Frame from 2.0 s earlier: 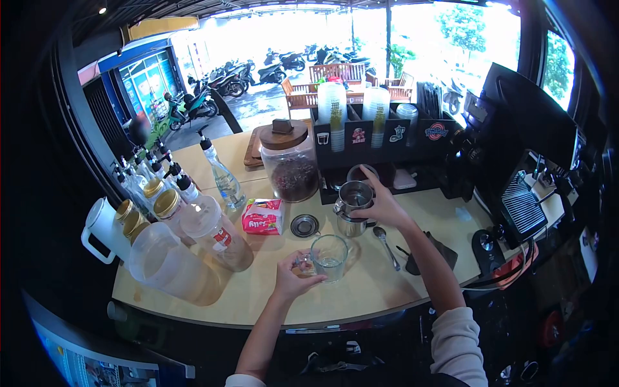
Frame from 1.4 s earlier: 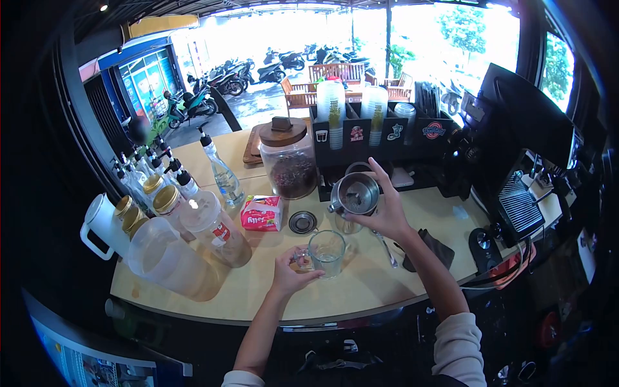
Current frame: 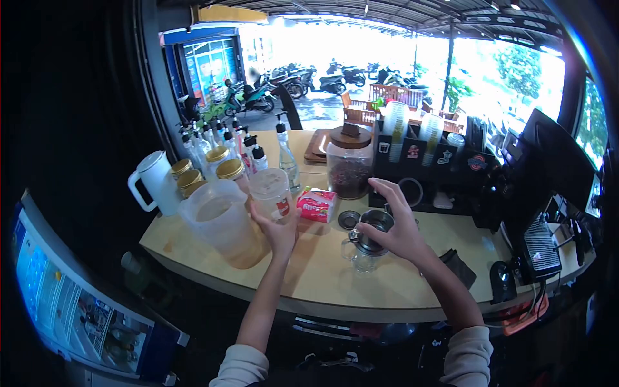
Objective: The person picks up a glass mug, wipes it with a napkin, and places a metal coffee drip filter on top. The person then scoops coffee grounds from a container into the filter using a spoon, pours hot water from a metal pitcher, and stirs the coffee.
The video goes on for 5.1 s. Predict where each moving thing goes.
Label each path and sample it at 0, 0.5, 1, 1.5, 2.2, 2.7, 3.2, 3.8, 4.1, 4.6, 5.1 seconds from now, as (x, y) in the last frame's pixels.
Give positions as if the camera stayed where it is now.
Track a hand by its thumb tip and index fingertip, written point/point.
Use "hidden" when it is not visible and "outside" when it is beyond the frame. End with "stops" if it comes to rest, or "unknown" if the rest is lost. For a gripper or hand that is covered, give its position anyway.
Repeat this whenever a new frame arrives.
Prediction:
clear plastic coffee jar with red label: (274, 201) (297, 222) (285, 244) (274, 247) (251, 255) (284, 229) (300, 230) (317, 228) (318, 230) (316, 236) (314, 236)
translucent plastic jar lid: (269, 183) (292, 205) (281, 224) (284, 181) (306, 221) hidden hidden (284, 218) stops
white plastic spoon: hidden hidden hidden hidden (253, 259) (253, 259) (289, 227) hidden hidden hidden hidden
left hand: (296, 210)/(251, 202) (318, 239)/(281, 212) (302, 262)/(277, 221) (287, 266)/(264, 225) (269, 276)/(236, 237) (299, 252)/(267, 217) (310, 244)/(282, 212) (312, 251)/(292, 215) (314, 252)/(291, 217) stops
right hand: (358, 231)/(372, 180) (283, 232)/(306, 185) (287, 251)/(272, 210) (278, 220)/(271, 169) (295, 230)/(319, 209) (301, 201)/(310, 186) (297, 224)/(295, 221) (301, 242)/(304, 236) (313, 242)/(309, 236) (316, 244)/(309, 233) (316, 246)/(309, 241)

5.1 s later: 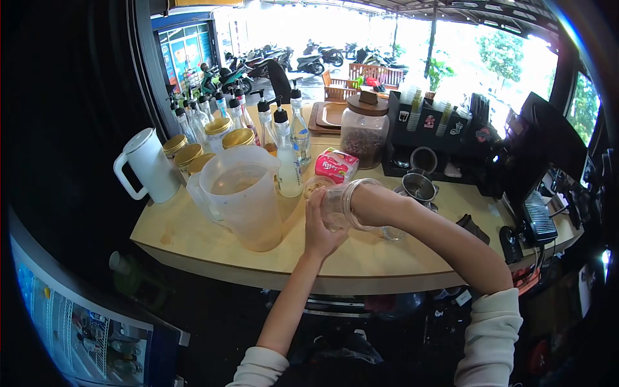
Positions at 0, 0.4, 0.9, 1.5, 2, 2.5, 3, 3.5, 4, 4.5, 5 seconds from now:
clear plastic coffee jar with red label: (347, 205) (345, 205) (348, 205) (346, 204) (344, 195) (343, 194) (334, 178) stops
white plastic spoon: hidden hidden hidden hidden (363, 196) (393, 172) (446, 163) (448, 173) (448, 174) (445, 183) (442, 190)
left hand: (346, 225)/(323, 188) (344, 224)/(321, 189) (348, 224)/(323, 189) (347, 224)/(322, 188) (349, 223)/(319, 189) (355, 227)/(325, 199) (356, 203)/(319, 184) stops
right hand: (355, 214)/(346, 210) (365, 210)/(357, 212) (351, 214)/(343, 205) (362, 208)/(351, 210) (377, 192)/(370, 193) (410, 174)/(404, 175) (456, 171)/(448, 168) (459, 184)/(454, 177) (460, 187)/(455, 178) (459, 199)/(453, 188) (457, 209)/(450, 196)

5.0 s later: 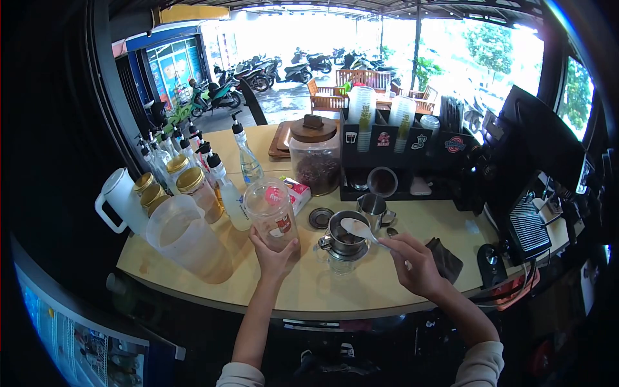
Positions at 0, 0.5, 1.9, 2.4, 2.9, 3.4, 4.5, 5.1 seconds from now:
clear glass mug: (343, 263) (343, 263) (343, 260) (376, 256) stops
metal coffee drip filter: (347, 235) (347, 235) (345, 232) (383, 226) stops
white plastic spoon: (368, 235) (289, 196) hidden hidden hidden hidden hidden hidden
stainless steel pitcher: (372, 210) (372, 210) (372, 210) (372, 210) (372, 210) (372, 210) (425, 193) (419, 200)
left hand: (297, 240)/(259, 222) (297, 246)/(261, 224) (356, 263)/(324, 232) (385, 260)/(360, 217) (390, 250)/(378, 221) stops
right hand: (392, 252)/(381, 240) (335, 209)/(323, 201) (416, 262)/(416, 251) (417, 259)/(418, 251) (417, 257)/(417, 249) (384, 218)/(384, 215) (436, 180)/(442, 181) (426, 186)/(436, 189)

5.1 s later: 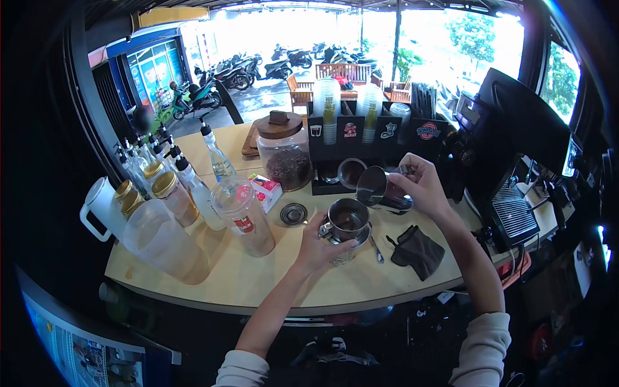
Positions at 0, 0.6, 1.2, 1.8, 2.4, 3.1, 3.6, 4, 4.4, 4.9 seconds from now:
stainless steel pitcher: (383, 190) (378, 192) (372, 193) (365, 194) (358, 197) (365, 201) (363, 200) (387, 204) (385, 211) (390, 206)
right hand: (390, 175)/(401, 177) (385, 179)/(400, 181) (379, 181)/(392, 180) (378, 181)/(391, 180) (375, 182)/(388, 180) (381, 182)/(395, 181) (379, 180)/(393, 180) (401, 182)/(408, 186) (400, 201)/(405, 206) (375, 246)/(379, 242)

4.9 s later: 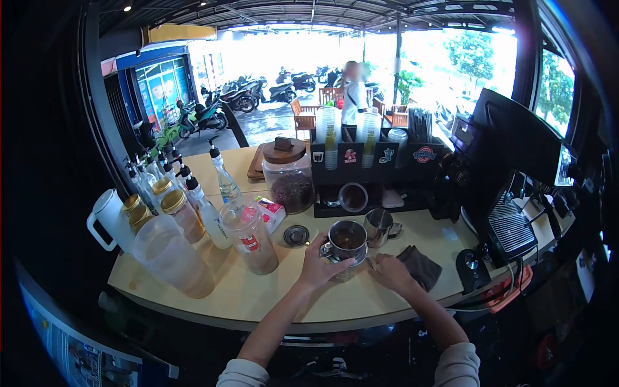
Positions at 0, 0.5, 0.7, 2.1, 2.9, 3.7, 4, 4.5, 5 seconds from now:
metal spoon: (373, 263) (382, 224) (367, 228) (359, 233) (360, 232) stops
right hand: (374, 266)/(378, 261) (394, 240)/(396, 240) (385, 229)/(390, 228) (366, 232)/(365, 228) (363, 232)/(363, 228) (365, 227)/(365, 224) stops

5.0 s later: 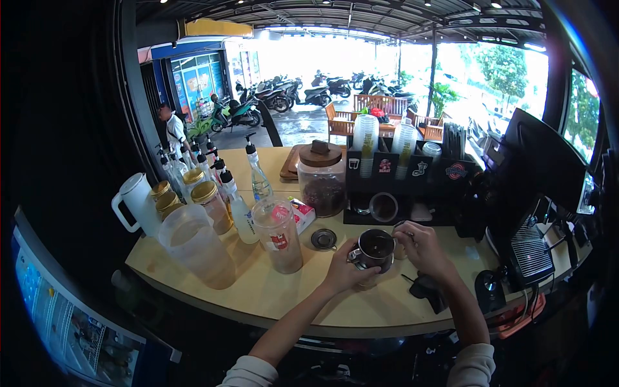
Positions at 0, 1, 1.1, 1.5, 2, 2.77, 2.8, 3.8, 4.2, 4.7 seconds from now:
left hand: (379, 271)/(368, 242) (380, 270)/(369, 242) (379, 270)/(369, 242) (379, 270)/(368, 241) (380, 270)/(368, 242) (379, 271)/(368, 242) (379, 271)/(368, 241) (383, 270)/(358, 249) (389, 263)/(353, 234) (376, 274)/(356, 231)
right hand: (397, 235)/(396, 235) (391, 241)/(393, 238) (391, 242)/(392, 239) (387, 247)/(388, 242) (391, 242)/(392, 240) stops

